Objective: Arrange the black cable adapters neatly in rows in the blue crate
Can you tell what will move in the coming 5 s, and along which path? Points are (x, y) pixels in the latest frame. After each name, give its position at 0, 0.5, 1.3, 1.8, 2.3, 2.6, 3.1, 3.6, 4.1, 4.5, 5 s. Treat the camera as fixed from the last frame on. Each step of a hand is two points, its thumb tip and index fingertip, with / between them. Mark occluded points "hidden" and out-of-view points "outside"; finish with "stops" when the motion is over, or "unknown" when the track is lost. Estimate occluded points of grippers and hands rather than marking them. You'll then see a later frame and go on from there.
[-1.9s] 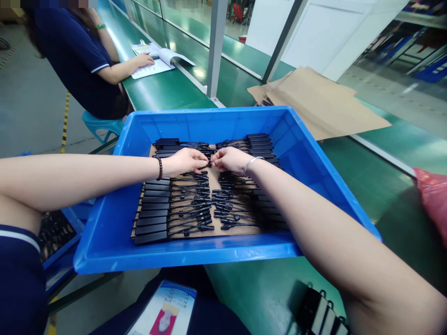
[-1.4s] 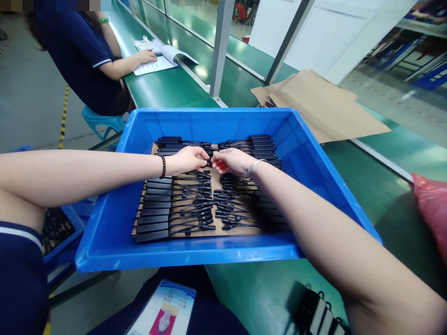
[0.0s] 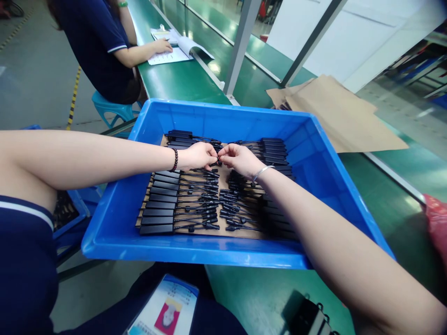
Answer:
bunch of black cable adapters: (216, 159) (216, 159) (216, 156) (196, 150) stops
bunch of black cable adapters: (191, 179) (191, 179) (191, 179) (202, 181) (206, 179) (210, 171) stops
left hand: (218, 161)/(218, 160) (219, 162)/(219, 163) (221, 158)/(218, 156) (207, 177)/(213, 178) (210, 181)/(217, 179) (210, 176)/(218, 172) (221, 167)/(220, 162) (222, 165)/(220, 164) (222, 169)/(222, 166) (224, 168)/(223, 164) (222, 165)/(219, 164)
right hand: (222, 159)/(220, 157) (223, 160)/(223, 163) (230, 160)/(230, 161) (230, 161)/(230, 162) (230, 163)/(230, 164) (227, 165)/(228, 164) (223, 164)/(225, 163) (223, 165)/(224, 164) (225, 169)/(225, 167) (225, 166)/(226, 165) (223, 165)/(223, 166)

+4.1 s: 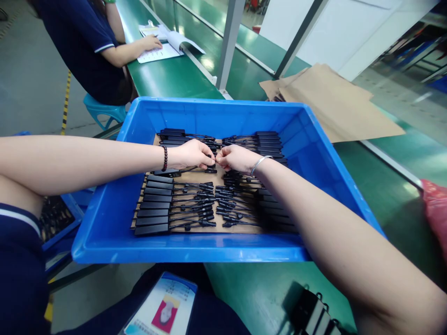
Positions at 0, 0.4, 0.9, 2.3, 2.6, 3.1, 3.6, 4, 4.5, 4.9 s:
bunch of black cable adapters: (204, 167) (206, 167) (205, 166) (205, 166) (204, 166) (205, 166) (205, 166) (206, 166) (197, 162) (189, 158)
left hand: (216, 165)/(216, 163) (217, 164)/(217, 160) (215, 161)/(213, 161) (213, 163)/(216, 161) (213, 162)/(213, 159) (214, 165)/(214, 163) (217, 163)/(215, 161) (213, 173)/(218, 165) (206, 185)/(210, 188) (205, 198)/(206, 188)
right hand: (219, 165)/(219, 163) (219, 162)/(220, 161) (217, 162)/(217, 163) (219, 159)/(218, 157) (216, 159)/(216, 159) (218, 162)/(217, 163) (222, 162)/(222, 159) (225, 157)/(225, 158) (223, 154)/(227, 157) (224, 158)/(225, 157)

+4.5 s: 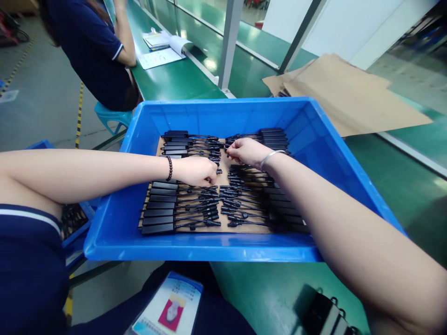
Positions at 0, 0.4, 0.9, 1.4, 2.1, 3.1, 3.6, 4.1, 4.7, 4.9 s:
bunch of black cable adapters: (190, 195) (190, 195) (208, 190) (200, 179) (196, 182) (194, 185) stops
left hand: (210, 185)/(214, 187) (209, 197)/(210, 188) (210, 195)/(208, 191) (211, 186)/(217, 175) (216, 181)/(218, 174) (217, 179)/(215, 175) (217, 181)/(215, 176) (217, 178)/(214, 176) (217, 181)/(215, 177) (218, 182)/(216, 177)
right hand: (226, 153)/(230, 156) (227, 157)/(228, 156) (230, 158)/(228, 154) (216, 155)/(225, 159) (218, 168)/(224, 175) (221, 174)/(218, 173) (218, 175)/(221, 175) (217, 173)/(222, 174) (219, 174)/(224, 177) (220, 178)/(223, 180)

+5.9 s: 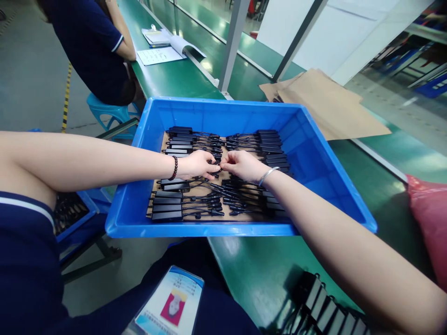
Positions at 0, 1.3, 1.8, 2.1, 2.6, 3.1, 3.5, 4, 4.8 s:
right hand: (222, 167)/(224, 168) (224, 165)/(223, 165) (224, 166)/(224, 167) (225, 168)/(226, 169) (228, 168)/(228, 169) (224, 162)/(222, 163) (221, 165)/(220, 167) (220, 165)/(220, 168) (230, 161)/(230, 163)

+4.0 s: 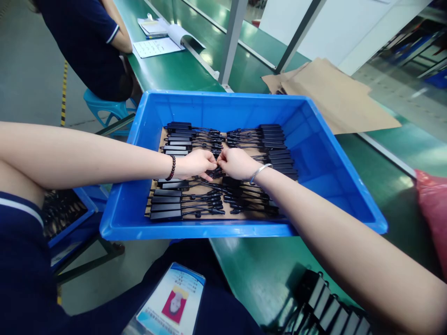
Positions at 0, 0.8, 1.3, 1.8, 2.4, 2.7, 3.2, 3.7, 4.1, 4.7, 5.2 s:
bunch of black cable adapters: (207, 173) (211, 170) (211, 166) (194, 164) stops
bunch of black cable adapters: (186, 207) (186, 207) (186, 207) (186, 207) (186, 207) (189, 208) (190, 213) (189, 208) (189, 199) stops
left hand: (219, 168)/(217, 167) (221, 167)/(217, 163) (209, 174)/(219, 160) (208, 199)/(208, 197) (206, 198)/(209, 194) (212, 203)/(217, 202) (213, 212)/(219, 210) (209, 212)/(221, 211) (224, 193)/(223, 187) (227, 187)/(224, 184) (227, 190)/(225, 187)
right hand: (220, 162)/(220, 165) (231, 158)/(231, 160) (232, 156)/(232, 159) (233, 156)/(233, 157) (232, 157)/(233, 159) (232, 159)/(234, 160) (231, 161)/(232, 163) (228, 161)/(230, 163) (231, 173)/(231, 173) (228, 185)/(228, 184) (227, 187)/(230, 188)

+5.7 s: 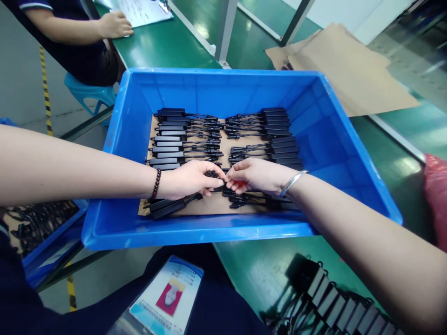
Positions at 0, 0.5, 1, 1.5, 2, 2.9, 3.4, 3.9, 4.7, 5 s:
left hand: (228, 185)/(227, 182) (222, 188)/(223, 182) (222, 183)/(218, 181) (222, 183)/(215, 183) (224, 186)/(220, 185) (224, 180)/(215, 180) (223, 179)/(215, 180) (222, 183)/(220, 181) (226, 189)/(218, 191) (224, 183)/(221, 188)
right hand: (227, 181)/(229, 183) (229, 178)/(228, 174) (225, 176)/(220, 177) (225, 179)/(223, 181) (224, 182)/(223, 184) (224, 175)/(222, 175) (224, 178)/(224, 180) (224, 180)/(225, 182) (222, 167)/(226, 176) (226, 174)/(219, 176)

